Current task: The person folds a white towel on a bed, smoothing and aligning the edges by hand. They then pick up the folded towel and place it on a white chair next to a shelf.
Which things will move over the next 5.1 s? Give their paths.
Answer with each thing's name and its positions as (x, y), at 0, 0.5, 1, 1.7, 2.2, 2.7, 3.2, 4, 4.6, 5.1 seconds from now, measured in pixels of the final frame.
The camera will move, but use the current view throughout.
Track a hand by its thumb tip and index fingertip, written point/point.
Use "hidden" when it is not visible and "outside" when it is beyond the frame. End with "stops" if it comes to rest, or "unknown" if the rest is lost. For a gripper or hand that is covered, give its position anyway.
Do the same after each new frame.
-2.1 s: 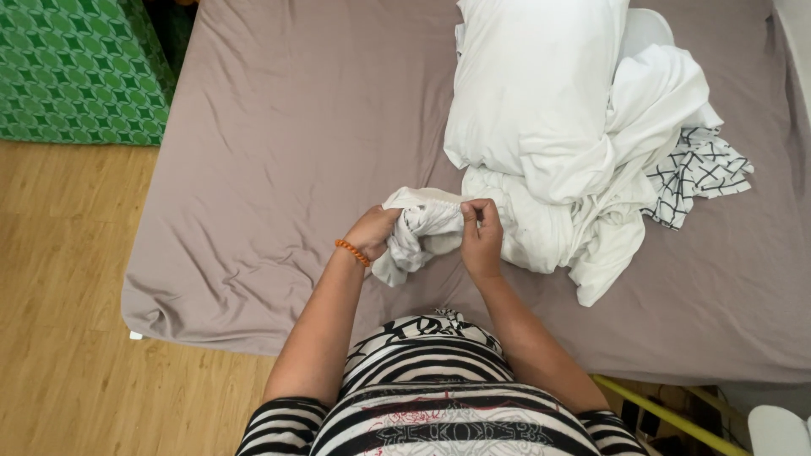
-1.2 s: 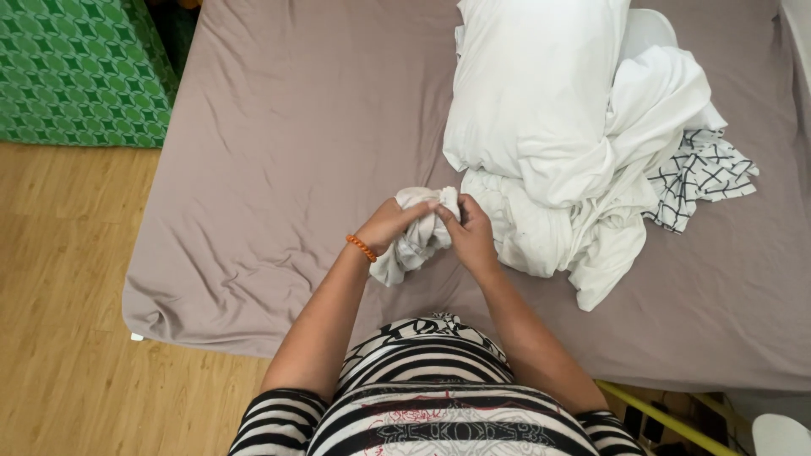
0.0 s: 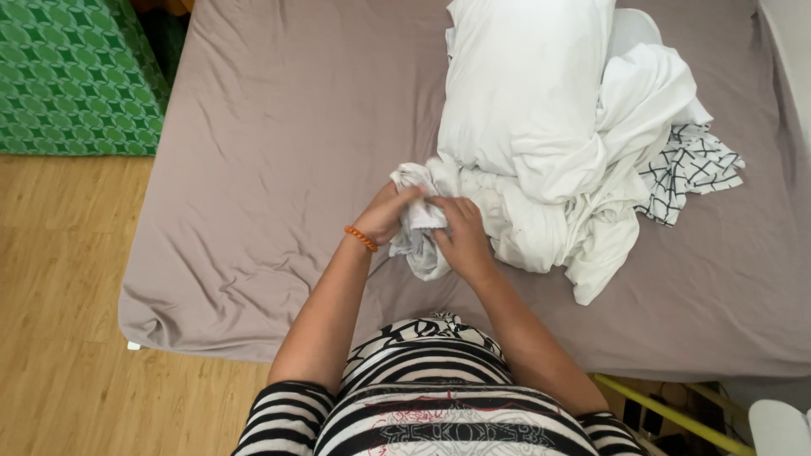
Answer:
white towel: (421, 218) (431, 228) (428, 223) (417, 225) (414, 228) (434, 229) (437, 227) (426, 220) stops
left hand: (422, 187)/(429, 182) (389, 192)/(389, 186) (413, 181)/(413, 194) (388, 177)/(401, 187) (433, 192)/(434, 196) (413, 197)/(409, 182) (401, 207)/(417, 201) (435, 215)/(439, 191) (429, 207)/(432, 199) (430, 190)/(439, 184)
right hand: (436, 229)/(429, 200) (478, 204)/(469, 188) (471, 198)/(491, 178) (481, 213)/(485, 208) (436, 219)/(439, 205) (468, 199)/(456, 201) (518, 190)/(505, 181) (450, 204)/(453, 205) (474, 199)/(477, 204) (465, 207)/(467, 211)

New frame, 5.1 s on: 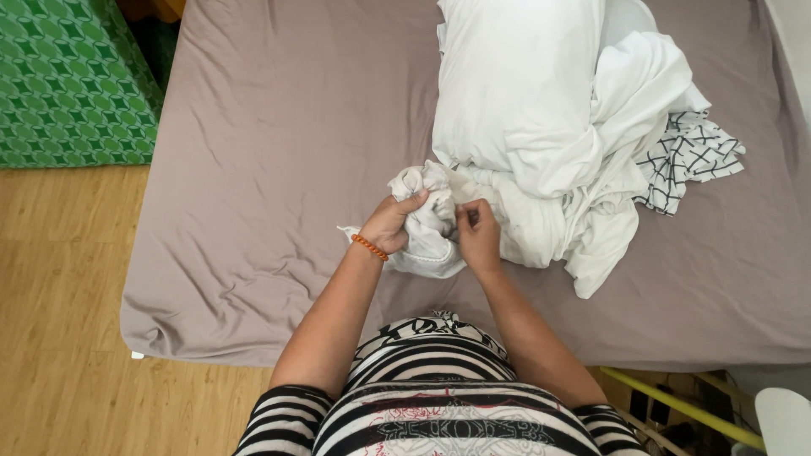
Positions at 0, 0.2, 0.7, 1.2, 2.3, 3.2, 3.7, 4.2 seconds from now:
white towel: (424, 222) (425, 222) (425, 223) (433, 231) (441, 249) (473, 243) (463, 240) (447, 228)
left hand: (426, 191)/(435, 183) (429, 197)/(434, 188) (417, 194)/(416, 186) (413, 195)/(401, 179) (438, 187)/(441, 194) (433, 233)/(436, 209) (431, 214)/(433, 209) (420, 203)/(426, 200)
right hand: (462, 206)/(465, 210) (458, 210)/(460, 201) (474, 194)/(474, 192) (484, 189)/(484, 191) (460, 210)/(460, 203) (530, 202)/(518, 181) (512, 222)/(549, 184) (461, 234)/(462, 220)

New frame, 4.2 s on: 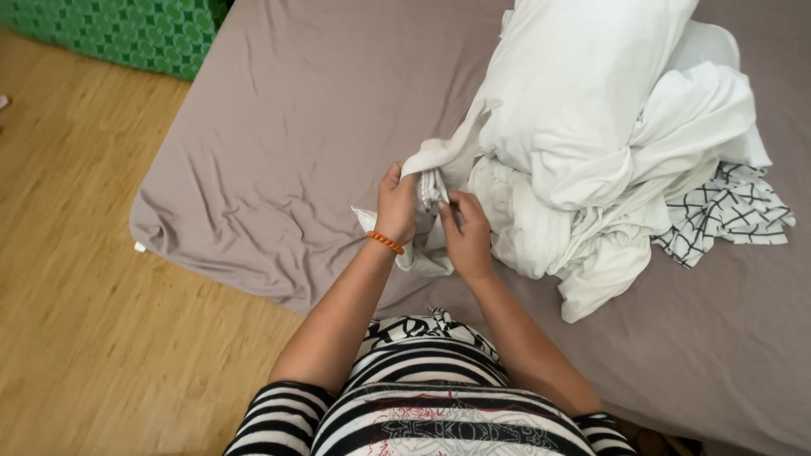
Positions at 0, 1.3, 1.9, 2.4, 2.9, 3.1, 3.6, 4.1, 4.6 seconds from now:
white towel: (433, 196) (450, 214) (413, 207) (430, 201) (429, 212) (427, 213) (426, 215) (423, 207) (419, 214)
left hand: (415, 166)/(422, 166) (449, 196)/(445, 188) (433, 144)/(433, 143) (438, 166)/(439, 162) (442, 161)/(456, 167) (446, 165)/(455, 168) (459, 189)/(459, 159) (426, 129)/(430, 134) (462, 157)/(468, 154)
right hand: (442, 204)/(448, 192) (506, 185)/(494, 167) (436, 178)/(447, 174) (482, 176)/(472, 173) (456, 188)/(473, 172) (448, 189)/(453, 158) (463, 180)/(472, 172) (442, 205)/(458, 199) (438, 180)/(457, 156)

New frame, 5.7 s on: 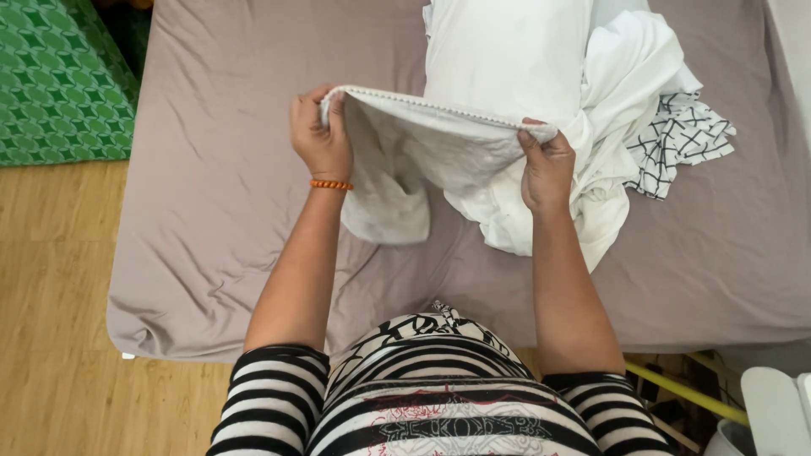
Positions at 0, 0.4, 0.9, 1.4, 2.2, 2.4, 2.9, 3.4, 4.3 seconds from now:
white towel: (424, 155) (397, 185) (385, 198) (370, 192) (337, 191) (311, 157) (304, 156) (333, 165) (362, 176)
left hand: (342, 93)/(335, 91) (368, 241)/(372, 229) (402, 252)/(405, 241) (350, 249)/(357, 225) (262, 172)/(267, 173) (216, 133)/(224, 129) (308, 238)/(300, 203) (318, 228)/(310, 227) (348, 228)/(354, 217)
right hand: (522, 133)/(526, 122) (496, 222)/(489, 214) (410, 256)/(409, 226) (411, 229)/(398, 216) (419, 203)/(428, 198) (398, 156)/(391, 154) (378, 216)/(409, 204) (357, 235)/(351, 229) (347, 209)/(352, 200)

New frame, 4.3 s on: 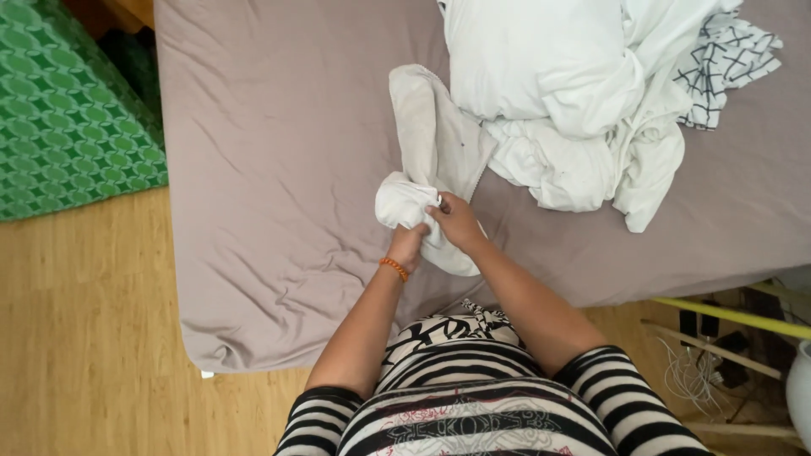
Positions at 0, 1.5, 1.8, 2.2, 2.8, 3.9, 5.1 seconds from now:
white towel: (433, 171) (436, 190) (434, 192) (430, 188) (433, 193) (429, 197) (323, 148)
left hand: (426, 227)/(427, 214) (436, 222)/(432, 202) (393, 202)/(389, 189) (448, 232)/(445, 207) (437, 232)/(435, 229) (424, 241)/(435, 235) (206, 177)/(192, 159)
right hand: (427, 209)/(429, 198) (450, 218)/(447, 220) (474, 215)/(472, 221) (455, 219)/(456, 223) (489, 213)/(492, 213) (460, 199)/(454, 195) (450, 133)/(459, 110)

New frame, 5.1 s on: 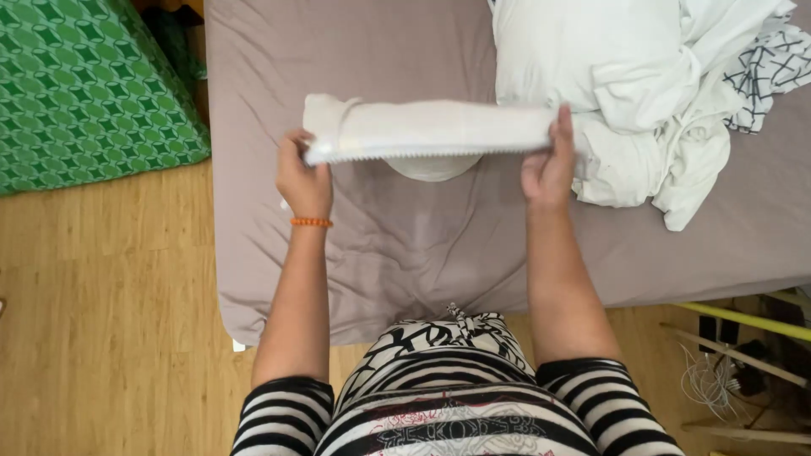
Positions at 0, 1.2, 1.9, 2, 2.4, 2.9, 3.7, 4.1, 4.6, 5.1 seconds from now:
white towel: (431, 133) (388, 95) (396, 171) (395, 173) (393, 167) (408, 157) (431, 156) (412, 164) (376, 168) (333, 181)
left hand: (314, 156)/(308, 137) (263, 137)/(255, 125) (336, 247)/(299, 231) (369, 234)/(346, 210) (478, 229)/(475, 189) (500, 202)/(494, 195) (526, 228)/(526, 209) (510, 228)/(502, 218) (416, 233)/(408, 230) (326, 253)/(323, 250)
right hand: (556, 125)/(563, 103) (509, 122)/(511, 104) (499, 229)/(506, 227) (496, 222)/(504, 219) (478, 213)/(470, 219) (506, 172)/(495, 176) (518, 91)/(509, 93) (523, 116)/(515, 120) (448, 109)/(441, 110) (357, 122)/(355, 116)

